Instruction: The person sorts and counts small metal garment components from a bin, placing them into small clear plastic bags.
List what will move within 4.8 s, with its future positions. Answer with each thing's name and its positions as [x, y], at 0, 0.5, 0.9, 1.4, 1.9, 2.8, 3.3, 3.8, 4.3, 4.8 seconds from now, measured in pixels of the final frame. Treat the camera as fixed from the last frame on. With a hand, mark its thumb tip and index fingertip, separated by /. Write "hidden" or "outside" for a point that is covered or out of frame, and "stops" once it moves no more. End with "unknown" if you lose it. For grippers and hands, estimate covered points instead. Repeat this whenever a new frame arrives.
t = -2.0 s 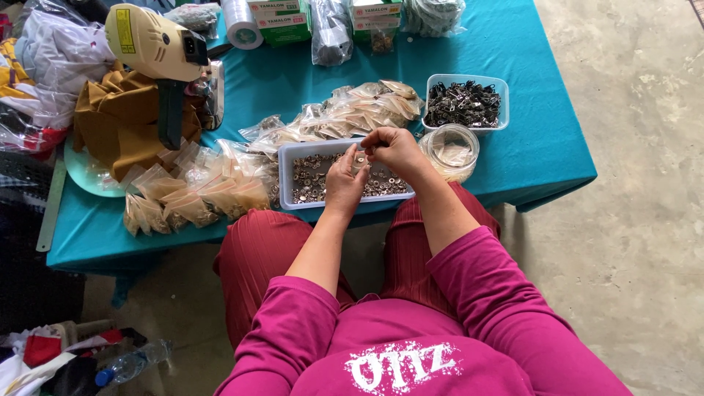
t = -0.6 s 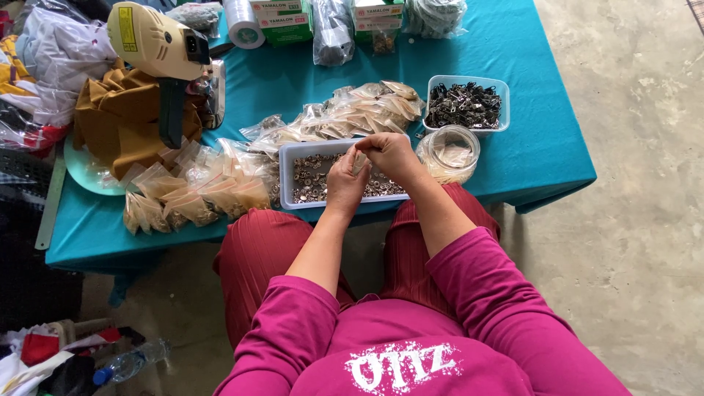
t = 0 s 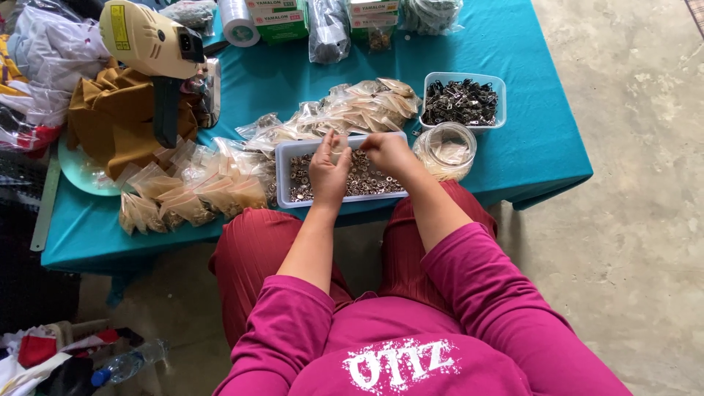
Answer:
small clear plastic bag of metal parts: [339, 147] [330, 145] [330, 146] [350, 154] [355, 157] [354, 157] [353, 158] [351, 154] [357, 171] [361, 148]
left hand: [349, 149]/[333, 128] [341, 147]/[324, 127] [342, 149]/[326, 129] [357, 160]/[345, 135] [363, 162]/[352, 139] [361, 158]/[351, 138] [361, 161]/[351, 138] [360, 153]/[348, 134] [343, 148]/[346, 125] [379, 165]/[375, 147]
right hand: [366, 153]/[358, 148] [353, 193]/[351, 187] [360, 163]/[351, 159] [373, 145]/[364, 131] [362, 148]/[355, 138] [362, 147]/[353, 142] [358, 144]/[345, 136] [368, 122]/[350, 115] [355, 156]/[348, 148] [361, 133]/[363, 127]

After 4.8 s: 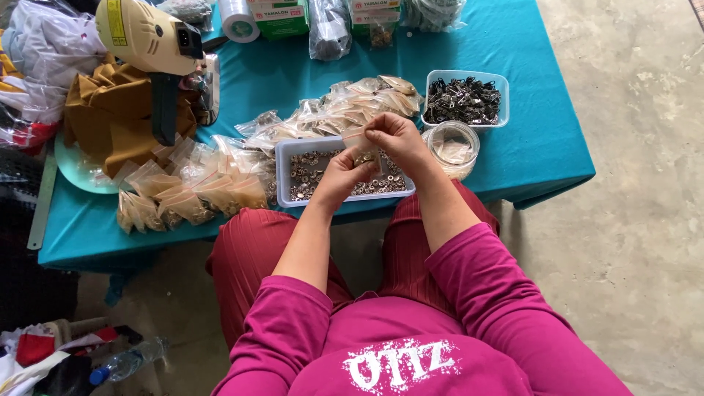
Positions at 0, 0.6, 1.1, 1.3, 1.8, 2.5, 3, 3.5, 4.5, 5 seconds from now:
small clear plastic bag of metal parts: [362, 147] [364, 160] [339, 121] [311, 86] [313, 94] stops
small clear plastic bag: hidden hidden hidden hidden hidden hidden [439, 137] [386, 112] [343, 132] [350, 147]
left hand: [380, 165]/[377, 146] [375, 174]/[378, 164] [338, 141]/[302, 112] [346, 145]/[305, 113] [343, 139]/[315, 117] [351, 147]/[340, 124] [355, 147]/[346, 122] [363, 136]/[367, 124] [325, 128]/[326, 126] [331, 130]/[339, 121]
right hand: [362, 132]/[364, 126] [366, 151]/[364, 144] [351, 117]/[347, 110] [323, 78]/[320, 68] [355, 110]/[348, 103] [434, 170]/[440, 156] [443, 144]/[439, 141] [401, 111]/[396, 110] [356, 146]/[360, 146] [360, 142]/[352, 141]

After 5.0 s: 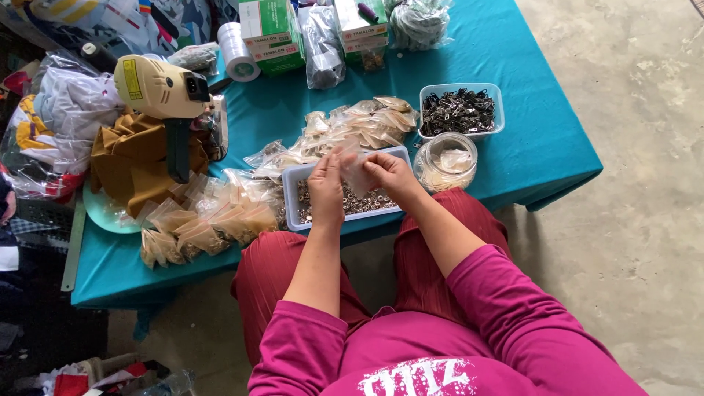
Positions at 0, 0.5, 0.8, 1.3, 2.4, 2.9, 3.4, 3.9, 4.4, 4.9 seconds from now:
small clear plastic bag: [354, 169] [356, 174] [359, 171] [365, 185] [362, 224] [359, 216] [326, 160] stops
left hand: [335, 156]/[341, 146] [357, 164]/[355, 168] [361, 169]/[357, 174] [368, 181]/[369, 180] [388, 212]/[388, 203] [385, 203]/[384, 192] [330, 156]/[314, 140] stops
right hand: [363, 164]/[357, 164] [377, 155]/[370, 148] [364, 167]/[358, 160] [371, 177]/[366, 178] [384, 174]/[371, 218] [375, 185]/[370, 186] [327, 202]/[325, 196] [325, 214]/[326, 211] [363, 210]/[379, 187] [356, 184]/[352, 180]

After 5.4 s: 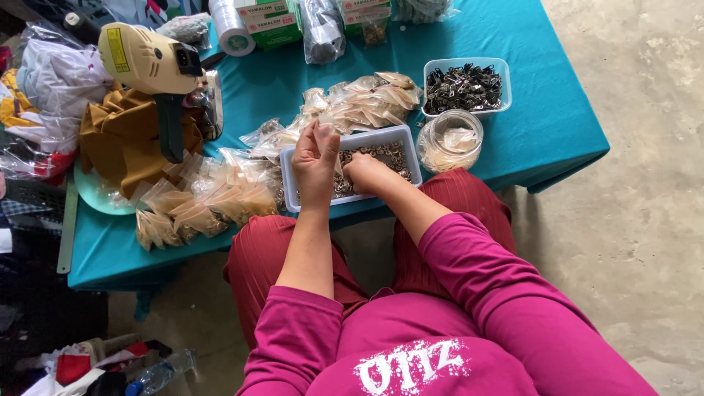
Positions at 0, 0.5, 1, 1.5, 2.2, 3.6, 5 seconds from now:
small clear plastic bag: [328, 141] [341, 150] [353, 157] [352, 158] [354, 159] [360, 162] [360, 162]
handful of small metal fasteners: hidden [368, 163] [379, 154] [376, 150] stops
left hand: [337, 135]/[317, 118] [354, 155]/[336, 133] [364, 166]/[351, 145] [362, 166]/[350, 146] [364, 168]/[352, 147] [366, 171]/[358, 151] [367, 169]/[359, 153]
right hand: [354, 187]/[352, 183] [366, 159]/[359, 148] [380, 152]/[369, 136] [379, 152]/[370, 134] [373, 155]/[365, 137] [370, 157]/[362, 148] [371, 156]/[360, 150]

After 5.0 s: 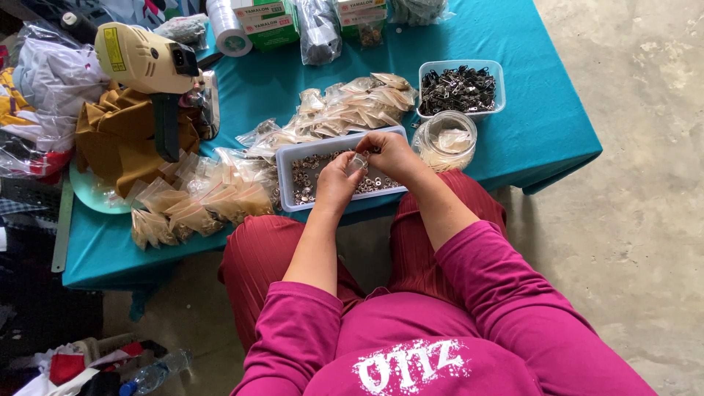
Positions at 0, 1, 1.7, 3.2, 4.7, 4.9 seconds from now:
small clear plastic bag: [356, 164] [354, 165] [354, 165] [331, 150] [346, 159] [347, 159]
left hand: [363, 171]/[356, 155] [363, 171]/[354, 153] [364, 170]/[355, 154] [344, 149]/[326, 134] [357, 165]/[343, 147] [357, 167]/[344, 147]
right hand: [367, 158]/[356, 152] [365, 157]/[342, 144] [389, 123]/[335, 135] [365, 194]/[362, 190] [366, 151]/[361, 136] [366, 156]/[358, 138]

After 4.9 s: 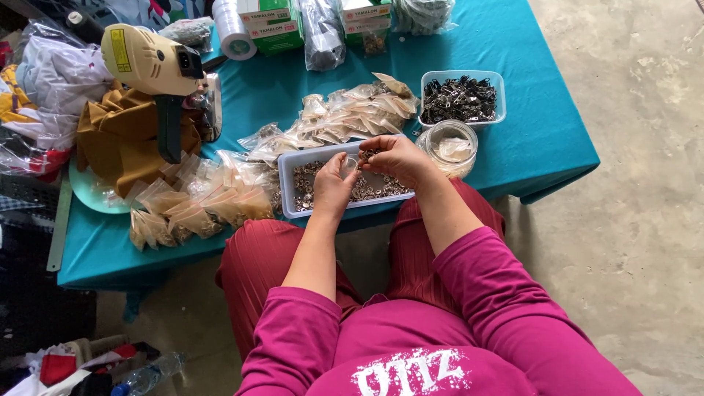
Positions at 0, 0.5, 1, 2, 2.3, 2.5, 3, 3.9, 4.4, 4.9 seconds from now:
right hand: [368, 163]/[361, 145] [367, 165]/[359, 147] [368, 164]/[359, 151] [369, 169]/[358, 155] [368, 169]/[356, 153] [368, 169]/[355, 153] [369, 167]/[357, 156] [366, 159]/[355, 152] [366, 161]/[348, 158] [364, 159]/[348, 155]

